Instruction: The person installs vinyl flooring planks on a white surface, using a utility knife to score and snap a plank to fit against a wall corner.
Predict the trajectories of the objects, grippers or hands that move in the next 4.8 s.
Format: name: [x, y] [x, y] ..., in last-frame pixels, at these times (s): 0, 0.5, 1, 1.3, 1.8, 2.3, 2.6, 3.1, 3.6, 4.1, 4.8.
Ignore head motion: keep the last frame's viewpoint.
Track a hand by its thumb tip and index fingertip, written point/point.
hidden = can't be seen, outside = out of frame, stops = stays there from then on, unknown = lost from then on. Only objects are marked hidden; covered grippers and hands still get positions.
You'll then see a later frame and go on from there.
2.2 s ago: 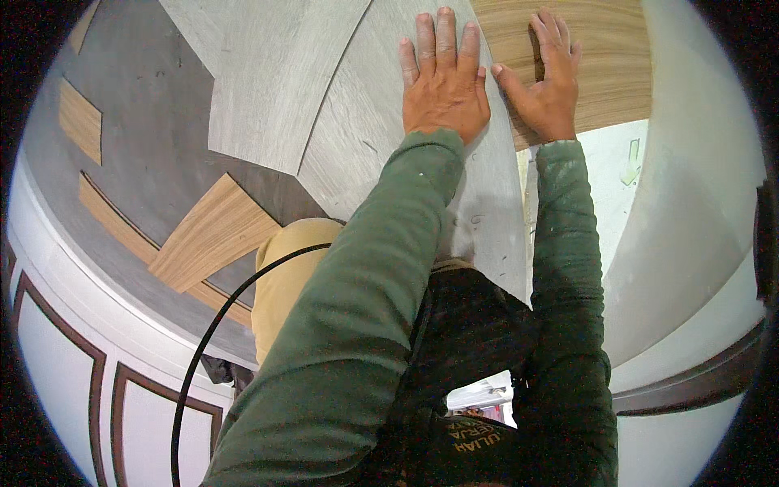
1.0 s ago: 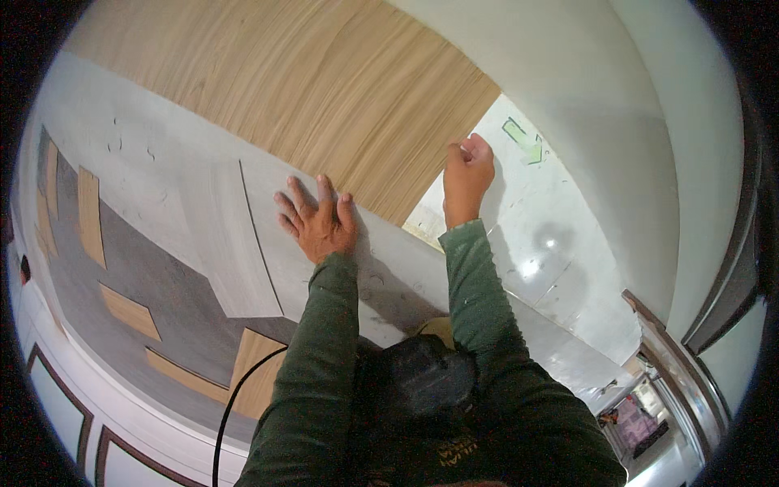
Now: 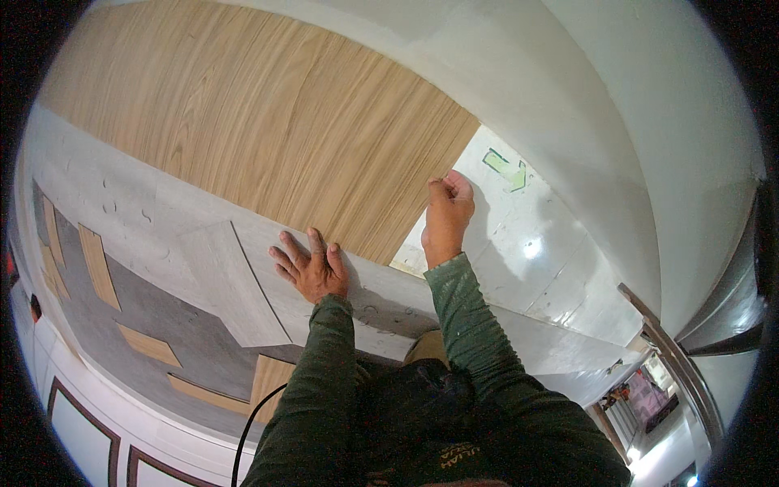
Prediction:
short oak-look vinyl plank piece: [396, 168] [396, 168] [397, 167] [398, 168] [397, 169] [429, 216] [449, 339] [417, 423] [399, 459] [381, 479] outside
red and black utility knife: hidden hidden hidden hidden hidden hidden hidden [472, 322] [502, 379] outside outside
left hand: [333, 246]/[313, 229] [334, 247]/[314, 230] [333, 246]/[313, 229] [331, 246]/[311, 229] [332, 247]/[314, 228] [314, 246]/[300, 221] [414, 312]/[373, 260] [419, 424]/[396, 406] [390, 474]/[377, 454] outside/[356, 470] outside
right hand: [435, 181]/[447, 175] [434, 181]/[448, 175] [435, 179]/[446, 173] [430, 178]/[446, 172] [434, 174]/[448, 173] [458, 224]/[455, 213] [462, 338]/[455, 325] [465, 330]/[481, 318] [487, 389]/[501, 372] outside outside

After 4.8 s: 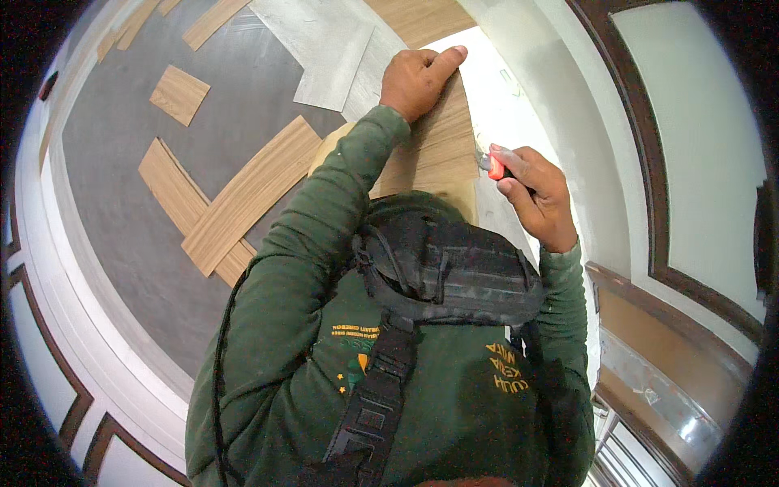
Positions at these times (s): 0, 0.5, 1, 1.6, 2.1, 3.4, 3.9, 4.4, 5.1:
short oak-look vinyl plank piece: [432, 144] [433, 141] [443, 141] [425, 141] [415, 136] [426, 134] [428, 138] [440, 140] [451, 149]
red and black utility knife: [498, 167] [494, 163] [502, 161] [475, 162] [460, 126] [473, 147] [473, 119] [509, 136] [501, 133]
left hand: [461, 52]/[443, 78] [460, 53]/[445, 80] [471, 58]/[455, 87] [457, 49]/[447, 80] [441, 40]/[432, 78] [452, 48]/[444, 70] [446, 46]/[438, 73] [462, 55]/[448, 80] [486, 65]/[468, 100]
right hand: [499, 184]/[495, 152] [493, 177]/[490, 147] [501, 174]/[496, 145] [477, 175]/[471, 144] [457, 146]/[456, 115] [476, 157]/[466, 131] [473, 136]/[469, 110] [520, 138]/[497, 122] [504, 118]/[495, 135]

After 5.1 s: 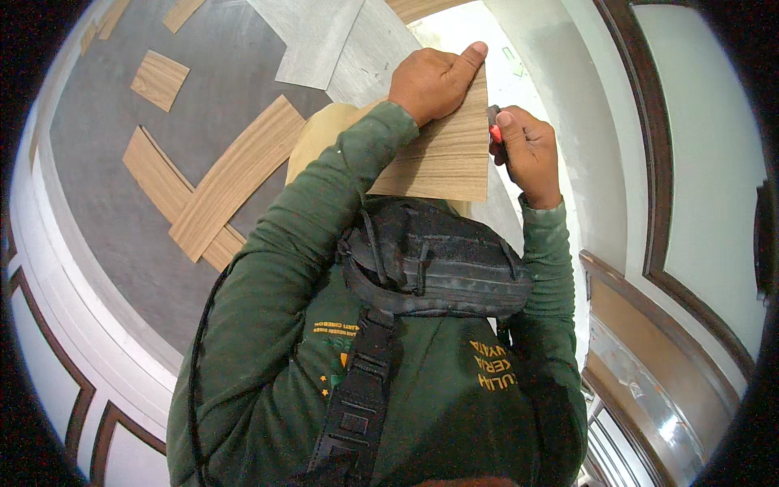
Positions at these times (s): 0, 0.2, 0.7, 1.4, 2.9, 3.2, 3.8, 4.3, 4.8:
red and black utility knife: [495, 130] [498, 138] [493, 143] [491, 144] [506, 175] [504, 176] [502, 162] [502, 166] [491, 158]
left hand: [483, 49]/[461, 87] [486, 54]/[464, 90] [483, 59]/[463, 87] [481, 55]/[460, 84] [490, 54]/[466, 84] [488, 55]/[469, 83] [485, 77]/[481, 61] [487, 58]/[468, 86] [480, 55]/[463, 81]
right hand: [500, 113]/[489, 131] [498, 117]/[488, 139] [497, 122]/[486, 145] [492, 120]/[479, 138] [494, 191]/[504, 154] [490, 194]/[503, 157] [491, 175]/[501, 149] [486, 182]/[502, 151] [476, 171]/[493, 146]

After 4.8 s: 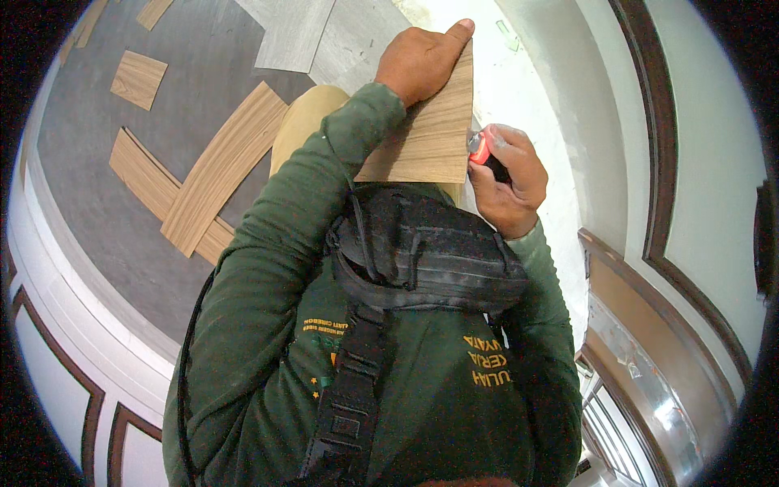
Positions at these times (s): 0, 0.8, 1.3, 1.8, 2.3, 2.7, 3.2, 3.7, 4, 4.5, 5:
short oak-look vinyl plank piece: [424, 123] [424, 123] [424, 122] [427, 124] [431, 126] [427, 123] [425, 118] [423, 117] [433, 123] [438, 130] [436, 134]
red and black utility knife: [482, 147] [485, 159] [487, 150] [489, 156] [495, 148] [490, 147] [487, 138] [524, 120] [503, 154] [506, 168] [502, 167]
left hand: [469, 31]/[451, 59] [474, 35]/[455, 55] [468, 41]/[466, 34] [474, 38]/[457, 60] [474, 34]/[459, 66] [470, 35]/[451, 58] [469, 32]/[449, 58] [463, 36]/[450, 27] [474, 32]/[450, 65] [483, 42]/[457, 70] [485, 47]/[457, 76]
right hand: [466, 160]/[485, 134] [474, 175]/[485, 140] [478, 166]/[488, 136] [482, 172]/[488, 142] [488, 162]/[493, 136] [483, 161]/[488, 132] [477, 151]/[485, 123] [519, 125]/[519, 112] [497, 171]/[500, 139] [500, 182]/[508, 154] [496, 179]/[500, 154]

